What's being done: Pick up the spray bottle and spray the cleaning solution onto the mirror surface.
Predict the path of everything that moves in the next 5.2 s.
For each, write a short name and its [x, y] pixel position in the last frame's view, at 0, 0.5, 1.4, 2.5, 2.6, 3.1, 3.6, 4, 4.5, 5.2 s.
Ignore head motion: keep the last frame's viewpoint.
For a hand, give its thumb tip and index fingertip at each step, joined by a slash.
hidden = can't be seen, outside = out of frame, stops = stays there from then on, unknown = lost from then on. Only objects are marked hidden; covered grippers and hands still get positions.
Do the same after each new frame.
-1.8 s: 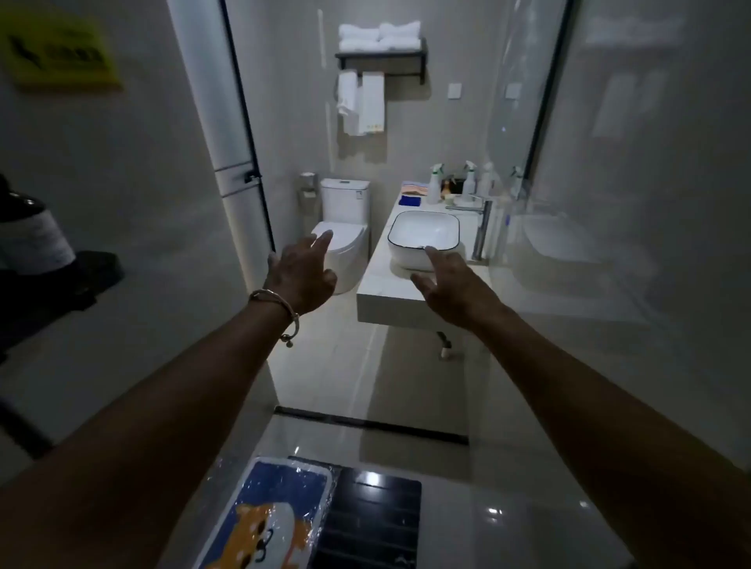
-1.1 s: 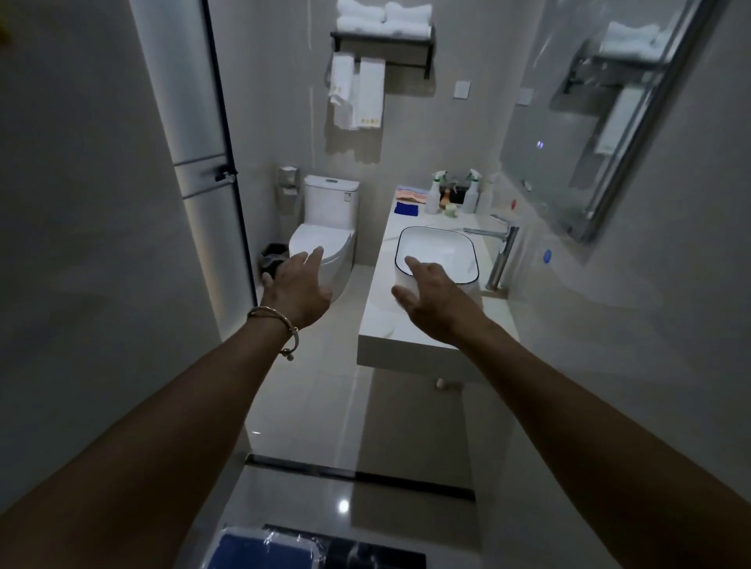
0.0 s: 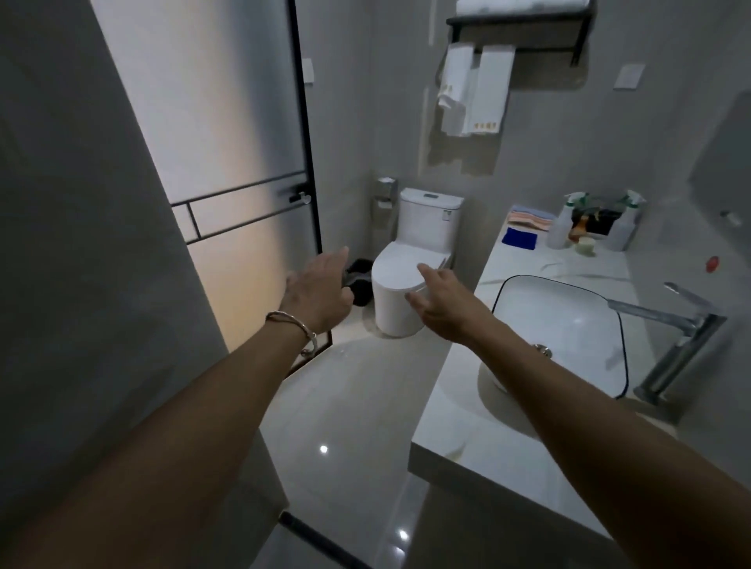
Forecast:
translucent white spray bottle with green trigger: [561, 224] [561, 224] [561, 224] [561, 224] [561, 224] [561, 224] [561, 224] [564, 225] [588, 204] [645, 90]
left hand: [344, 285]/[343, 244] [338, 231]/[338, 198] [350, 183]/[353, 161] [457, 166]/[464, 158] [473, 171]/[482, 161] [534, 180]/[547, 170] [557, 186]/[566, 187] [578, 199]/[580, 200] [618, 166]/[619, 172] [684, 21]/[670, 45]
right hand: [407, 289]/[419, 260] [381, 219]/[395, 202] [375, 182]/[385, 173] [471, 176]/[482, 171] [484, 178]/[497, 173] [549, 186]/[566, 185] [567, 194]/[582, 195] [579, 203]/[595, 205] [591, 178]/[625, 170] [670, 55]/[690, 43]

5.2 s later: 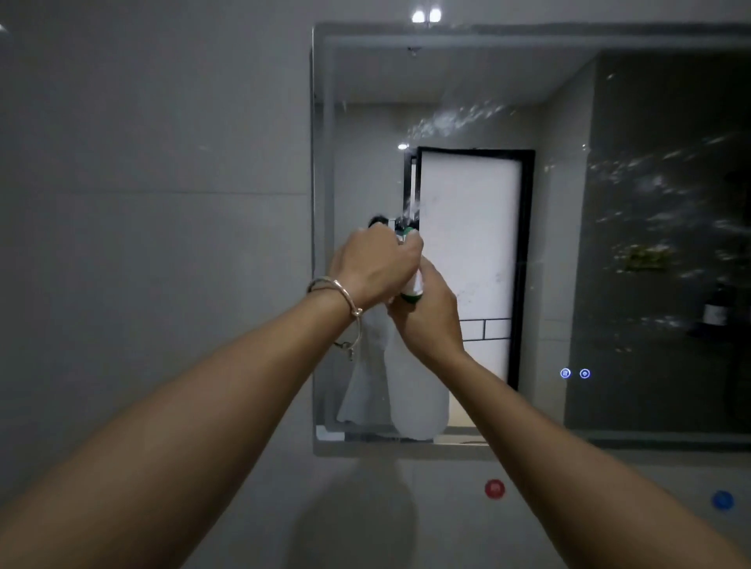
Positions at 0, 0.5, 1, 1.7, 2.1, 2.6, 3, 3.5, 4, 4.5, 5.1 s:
translucent white spray bottle with green trigger: [415, 358] [429, 287] [405, 310] [438, 326] [595, 351] [628, 343] [580, 352] [608, 362] [733, 353] outside outside
left hand: [413, 228]/[394, 268] [342, 187]/[330, 205] [308, 188]/[300, 207] [340, 228]/[333, 237] [467, 244]/[446, 251] [499, 227]/[468, 233] [436, 240]/[417, 245] [465, 259]/[450, 254] [561, 258]/[536, 253] [621, 250]/[589, 246] [685, 234]/[650, 229]
right hand: [381, 285]/[393, 264] [389, 206]/[400, 197] [371, 228]/[379, 219] [408, 234]/[415, 239] [552, 253]/[541, 251] [579, 235]/[559, 237] [542, 246]/[527, 248] [572, 254]/[574, 259] [684, 245]/[690, 229] [726, 247]/[749, 241] outside

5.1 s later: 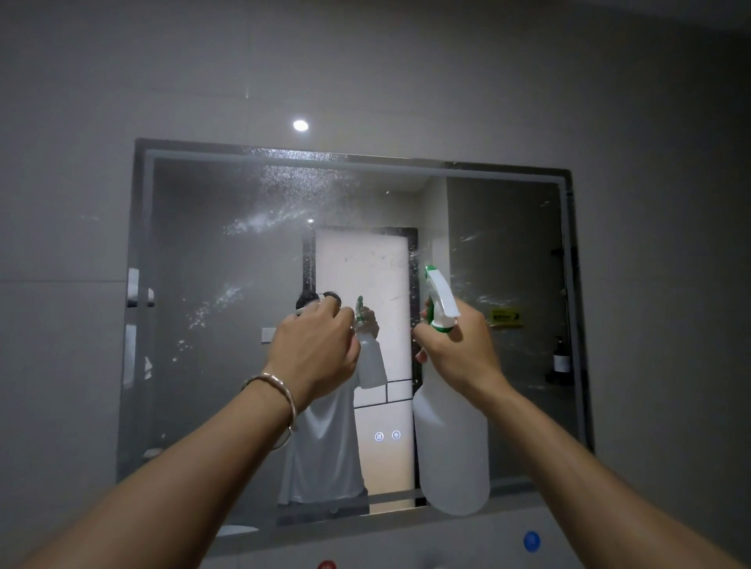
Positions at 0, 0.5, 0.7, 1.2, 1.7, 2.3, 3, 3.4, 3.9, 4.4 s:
translucent white spray bottle with green trigger: [449, 412] [482, 411] [495, 410] [524, 411] [567, 408] [603, 400] [660, 407] [688, 409] [671, 385] [668, 399]
left hand: [355, 324]/[346, 318] [377, 331]/[367, 326] [391, 332]/[384, 324] [422, 339]/[408, 341] [466, 338]/[453, 331] [499, 336]/[486, 324] [538, 329]/[520, 323] [549, 338]/[533, 331] [564, 328]/[549, 318] [561, 337]/[548, 322]
right hand: [415, 325]/[424, 327] [444, 334]/[453, 335] [465, 329]/[466, 326] [498, 328]/[499, 324] [537, 316]/[538, 312] [576, 313]/[575, 303] [632, 318]/[630, 303] [661, 322]/[660, 313] [649, 304]/[649, 297] [636, 318]/[634, 311]

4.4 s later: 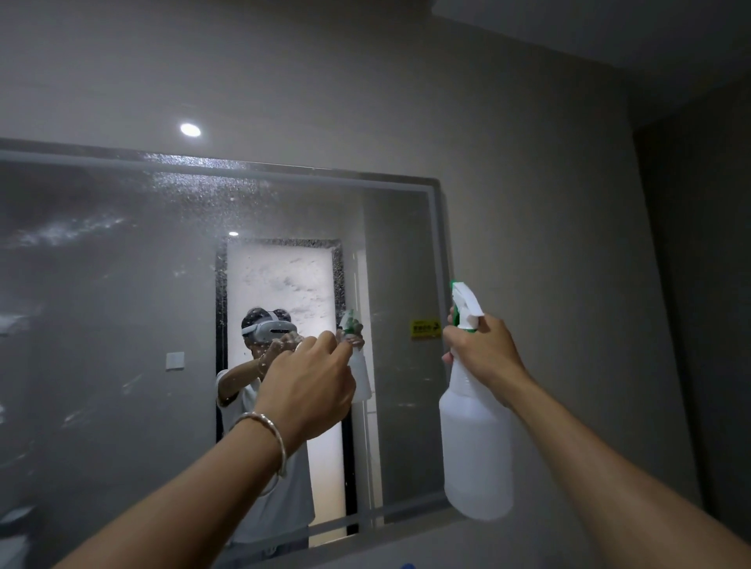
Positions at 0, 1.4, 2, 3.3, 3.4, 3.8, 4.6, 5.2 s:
translucent white spray bottle with green trigger: [475, 419] [287, 521] [137, 551] outside outside outside outside outside
left hand: [354, 359]/[353, 341] [155, 423]/[156, 411] outside outside outside outside outside outside
right hand: [448, 331]/[449, 323] [261, 404]/[259, 405] [113, 424]/[127, 424] outside outside outside outside outside

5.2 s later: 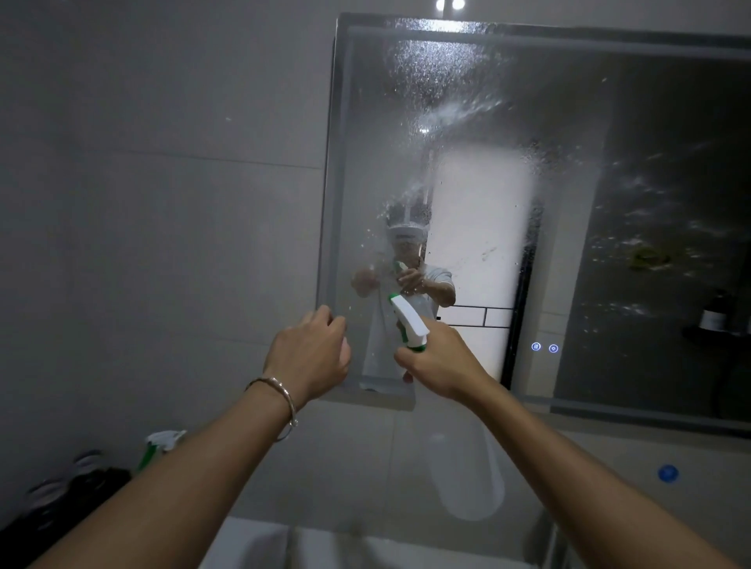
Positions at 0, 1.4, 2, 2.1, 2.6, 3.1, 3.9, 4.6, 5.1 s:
translucent white spray bottle with green trigger: [451, 425] [696, 467] outside outside outside outside outside outside outside
left hand: [346, 332]/[338, 327] [560, 348]/[543, 342] [682, 370]/[656, 362] [706, 373]/[679, 365] outside outside outside outside outside
right hand: [400, 351]/[407, 346] [645, 368]/[643, 367] outside outside outside outside outside outside outside

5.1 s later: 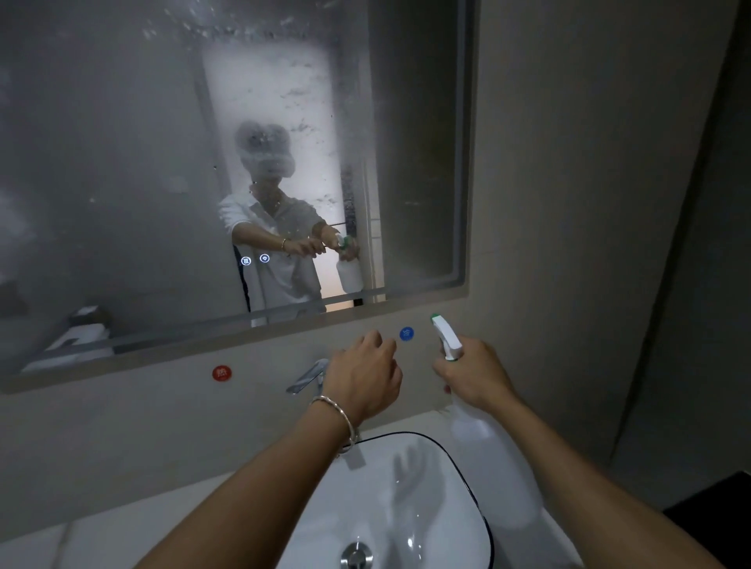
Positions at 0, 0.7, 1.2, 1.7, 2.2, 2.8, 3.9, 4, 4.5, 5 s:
translucent white spray bottle with green trigger: [486, 436] [398, 416] [359, 459] [288, 449] [196, 469] [163, 508] outside outside [166, 366] [325, 338]
left hand: [397, 355]/[390, 346] [300, 351]/[293, 345] [251, 370]/[248, 362] [171, 384]/[170, 376] [65, 406]/[71, 392] outside/[6, 423] outside outside [44, 333]/[50, 323] [227, 311]/[225, 304]
right hand: [440, 364]/[443, 364] [355, 351]/[362, 350] [314, 387]/[307, 386] [241, 388]/[248, 377] [135, 403]/[145, 396] [93, 440]/[104, 432] outside outside [120, 294]/[122, 287] [309, 266]/[303, 250]

